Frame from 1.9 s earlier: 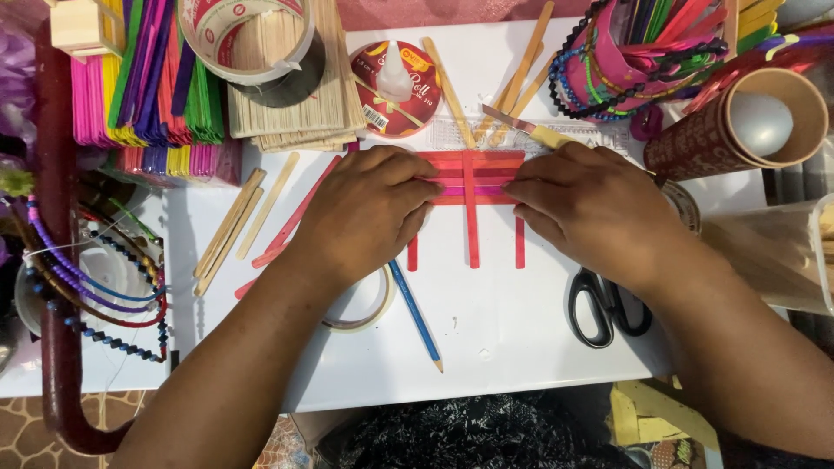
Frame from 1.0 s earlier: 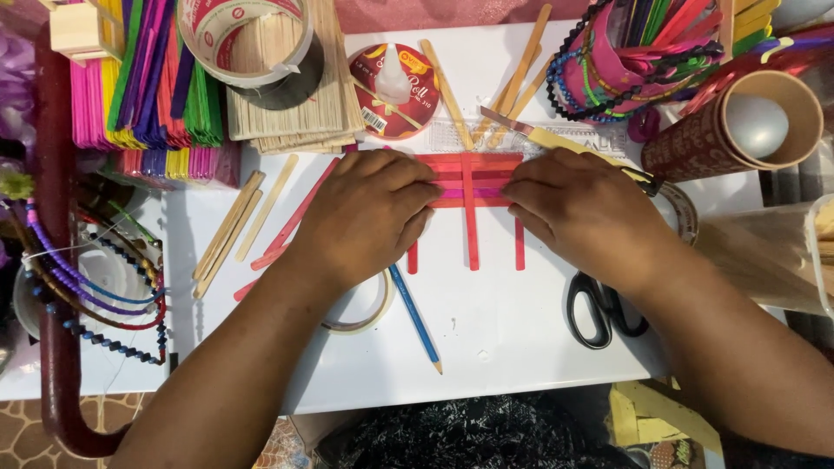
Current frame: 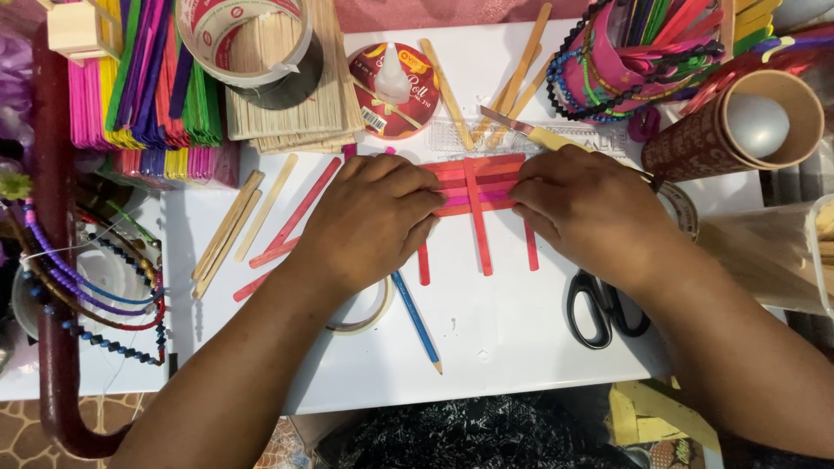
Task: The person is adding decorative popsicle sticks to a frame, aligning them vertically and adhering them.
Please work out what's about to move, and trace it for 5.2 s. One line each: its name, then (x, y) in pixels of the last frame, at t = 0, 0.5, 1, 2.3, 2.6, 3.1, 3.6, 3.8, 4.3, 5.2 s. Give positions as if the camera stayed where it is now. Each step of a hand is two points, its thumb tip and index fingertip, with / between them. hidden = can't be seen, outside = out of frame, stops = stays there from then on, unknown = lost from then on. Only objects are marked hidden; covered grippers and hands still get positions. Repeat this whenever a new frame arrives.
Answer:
left hand: (437, 213)/(441, 205) (436, 211)/(441, 197) (438, 209)/(442, 202) (432, 209)/(434, 213) (425, 208)/(433, 212) (423, 206)/(428, 215) (426, 211)/(435, 208) (414, 205)/(424, 216) (415, 208)/(433, 194) (410, 213)/(422, 212)
right hand: (524, 205)/(521, 199) (516, 203)/(526, 208) (542, 200)/(532, 193) (527, 207)/(518, 203) (523, 208)/(517, 206) (524, 211)/(506, 207) (515, 209)/(504, 210) (517, 209)/(501, 208) (516, 207)/(502, 208) (530, 213)/(497, 202)

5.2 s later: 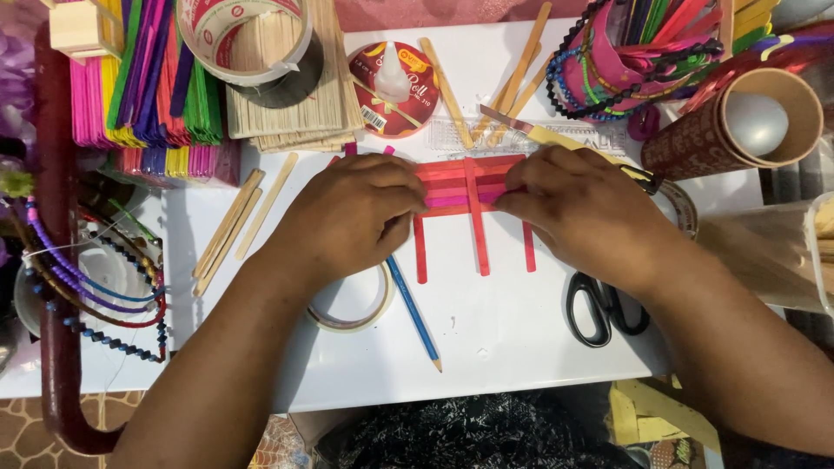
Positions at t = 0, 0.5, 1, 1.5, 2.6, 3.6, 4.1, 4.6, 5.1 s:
bright pink popsicle stick: (388, 151) (388, 151) (367, 194) (459, 213) (488, 285) (485, 263) (473, 229) (474, 215) (474, 214)
left hand: (410, 212)/(422, 211) (418, 204)/(422, 203) (356, 204)/(339, 206) (437, 232)/(436, 224) (443, 206)/(448, 186) (414, 215)/(450, 203) (408, 213)/(447, 201) (434, 223)/(438, 220) (436, 221)/(436, 221)
right hand: (530, 213)/(497, 202) (537, 205)/(526, 196) (531, 200)/(528, 186) (523, 213)/(510, 185) (526, 282)/(521, 272) (522, 258)/(524, 252) (511, 230)/(516, 227) (509, 212)/(517, 213) (543, 219)/(552, 211)

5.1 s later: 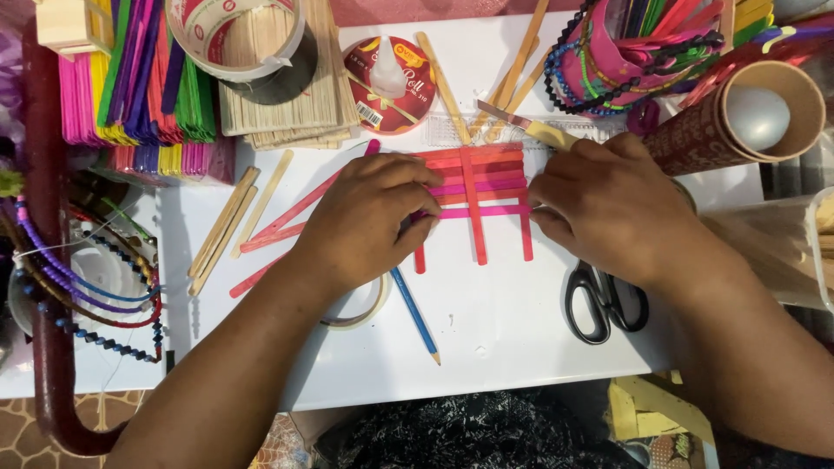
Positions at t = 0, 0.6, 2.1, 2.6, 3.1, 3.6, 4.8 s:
magenta popsicle stick: (371, 149) (371, 149) (371, 149) (371, 149) (371, 149) (371, 149) (450, 205)
left hand: (432, 218)/(432, 218) (433, 213)/(436, 211) (394, 213)/(397, 209) (392, 211)/(397, 207) (434, 208)/(439, 186) (434, 198)/(440, 185) (423, 222)/(435, 207)
right hand: (541, 216)/(550, 207) (539, 205)/(553, 204) (548, 189)/(558, 202) (548, 190)/(554, 200) (515, 205)/(514, 185) (512, 199)/(512, 185) (498, 222)/(499, 193)

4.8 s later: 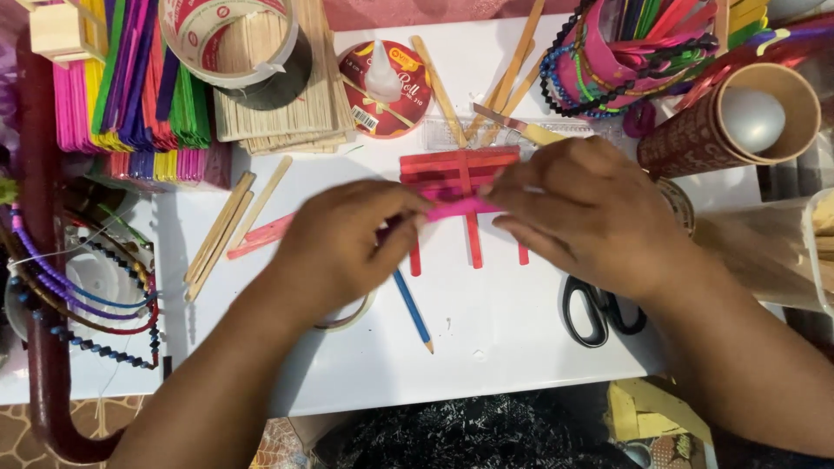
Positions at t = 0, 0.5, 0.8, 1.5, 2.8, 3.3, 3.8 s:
magenta popsicle stick: (443, 211) (464, 232) (468, 250) (479, 269) (469, 229) stops
left hand: (419, 226)/(430, 211) (445, 239)/(451, 229) (423, 215)/(429, 210) (413, 206)/(419, 200) (418, 231)/(417, 223) (420, 235)/(414, 228) (423, 227)/(414, 222)
right hand: (494, 226)/(495, 198) (495, 230)/(495, 214) (515, 248)/(513, 239) (524, 267)/(529, 260) (503, 230)/(510, 225) (539, 231)/(542, 221) (533, 211)/(544, 215)

